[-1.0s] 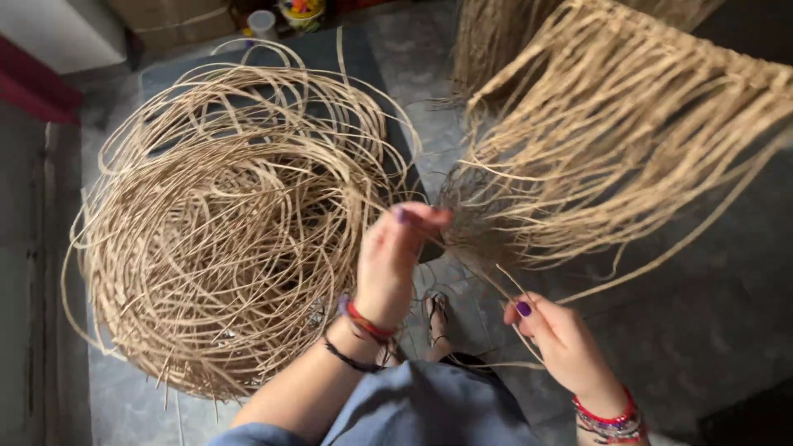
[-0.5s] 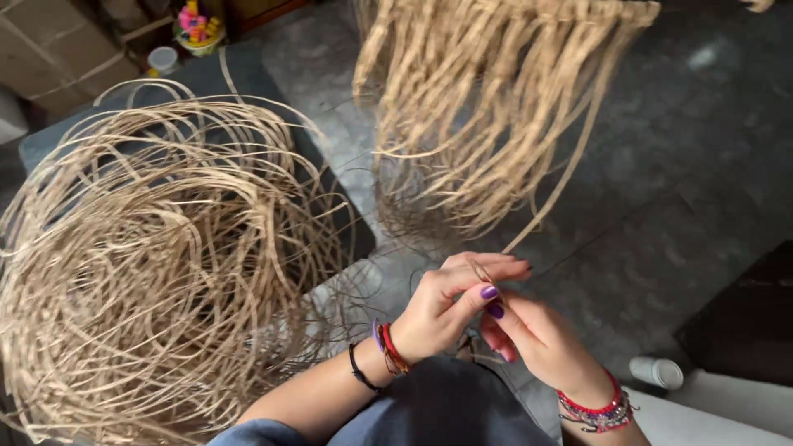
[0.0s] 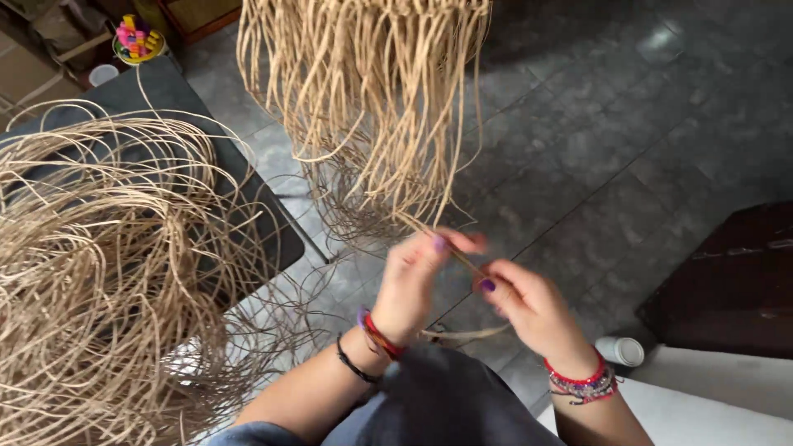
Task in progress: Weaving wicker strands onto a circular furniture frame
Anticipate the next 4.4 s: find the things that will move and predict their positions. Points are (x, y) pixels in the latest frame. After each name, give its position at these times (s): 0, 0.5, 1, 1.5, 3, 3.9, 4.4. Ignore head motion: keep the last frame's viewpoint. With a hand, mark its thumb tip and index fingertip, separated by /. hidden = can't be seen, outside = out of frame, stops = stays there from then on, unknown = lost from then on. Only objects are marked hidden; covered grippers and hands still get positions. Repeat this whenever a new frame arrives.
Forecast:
long tan wicker strand: (468, 263) (514, 281) (549, 254) (516, 265) (474, 250) (425, 299) (438, 263)
left hand: (440, 240)/(468, 246) (559, 313)/(576, 254) (492, 290)/(488, 220) (461, 290)/(461, 252) (443, 275)/(441, 275) (381, 290)/(382, 297) (383, 291)/(384, 295)
right hand: (486, 286)/(472, 269) (551, 279)/(553, 281) (588, 266)/(579, 270) (586, 258)/(582, 261) (507, 260)/(505, 246) (511, 237)/(510, 198) (497, 258)/(484, 266)

